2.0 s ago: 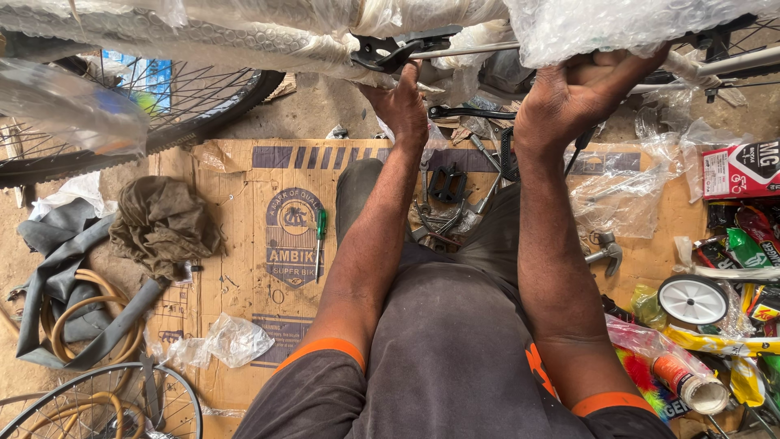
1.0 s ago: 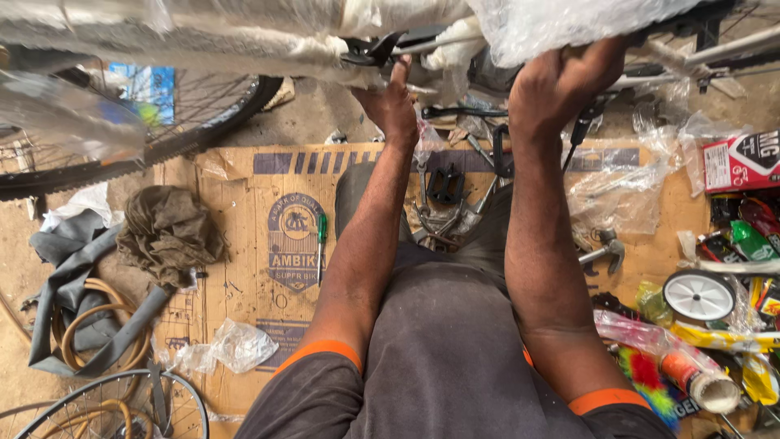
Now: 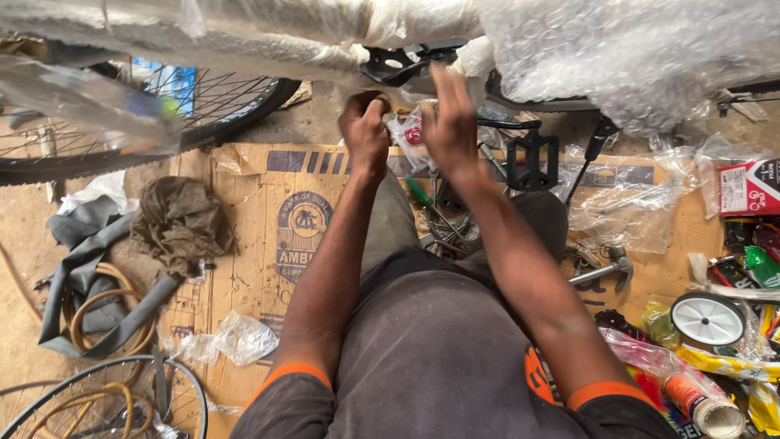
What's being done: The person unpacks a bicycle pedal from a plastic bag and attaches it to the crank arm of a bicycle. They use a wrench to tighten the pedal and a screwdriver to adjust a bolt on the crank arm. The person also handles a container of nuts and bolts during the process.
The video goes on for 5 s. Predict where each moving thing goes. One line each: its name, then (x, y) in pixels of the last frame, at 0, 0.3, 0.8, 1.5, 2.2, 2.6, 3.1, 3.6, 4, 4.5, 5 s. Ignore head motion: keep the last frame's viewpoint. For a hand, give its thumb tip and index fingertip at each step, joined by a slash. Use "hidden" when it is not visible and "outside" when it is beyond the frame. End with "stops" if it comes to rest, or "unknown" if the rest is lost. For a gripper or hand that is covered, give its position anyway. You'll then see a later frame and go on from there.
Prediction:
plastic container of nuts and bolts: hidden hidden hidden hidden hidden hidden (539, 410) (533, 414) (539, 402) (553, 405) (609, 383)
black bottle cage: (402, 61) (392, 63) (397, 60) (389, 58) (506, 64) stops
small metal bolt: hidden hidden (406, 96) (402, 90) hidden hidden (596, 349) (588, 336) (589, 340) hidden hidden
left hand: (379, 100)/(383, 97) (403, 109)/(410, 105) (396, 100)/(403, 92) (379, 90)/(399, 96) (399, 153)/(403, 144) (545, 231)/(548, 229) (612, 339)/(603, 349) (599, 343)/(593, 347) (602, 350)/(595, 354) (606, 351)/(595, 356) (582, 318)/(577, 325)
right hand: (424, 105)/(426, 81) (414, 76)/(415, 68) (410, 100)/(408, 71) (416, 84)/(414, 84) (484, 209)/(485, 203) (575, 345)/(582, 341) outside (521, 423)/(519, 422) (525, 413)/(532, 417) (536, 427)/(541, 411) (601, 417)/(607, 388)

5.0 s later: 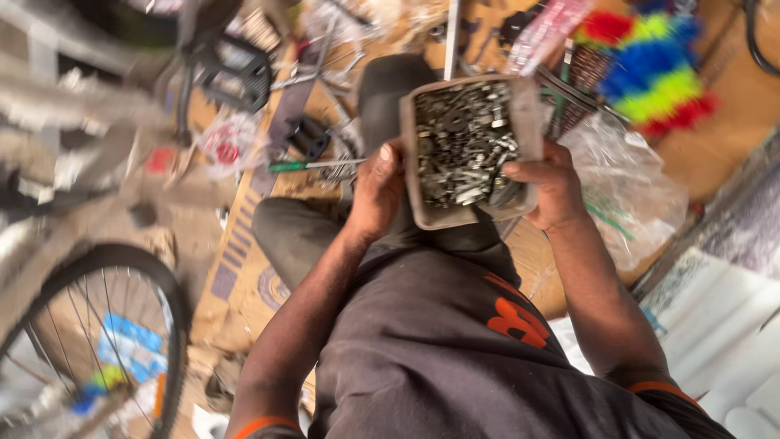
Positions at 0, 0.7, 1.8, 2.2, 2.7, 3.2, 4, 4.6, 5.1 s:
plastic container of nuts and bolts: (470, 151) (436, 156) (433, 150) stops
small silver nut: hidden hidden hidden hidden (447, 104) (422, 242) (354, 176) stops
left hand: (384, 155)/(411, 145) (383, 173)/(401, 149) (360, 155)/(400, 144) (356, 150)/(396, 143) (354, 157)/(364, 150) (418, 249)/(415, 219) (363, 178)/(351, 179) (364, 174)/(366, 165) (366, 176)/(362, 166)
right hand: (513, 168)/(501, 135) (500, 130)/(507, 124) (443, 120)/(433, 101) (453, 130)/(442, 105) (459, 112)/(465, 107) (425, 234)/(433, 226) (437, 203)/(416, 184) (433, 117)/(423, 110) (473, 128)/(444, 126)

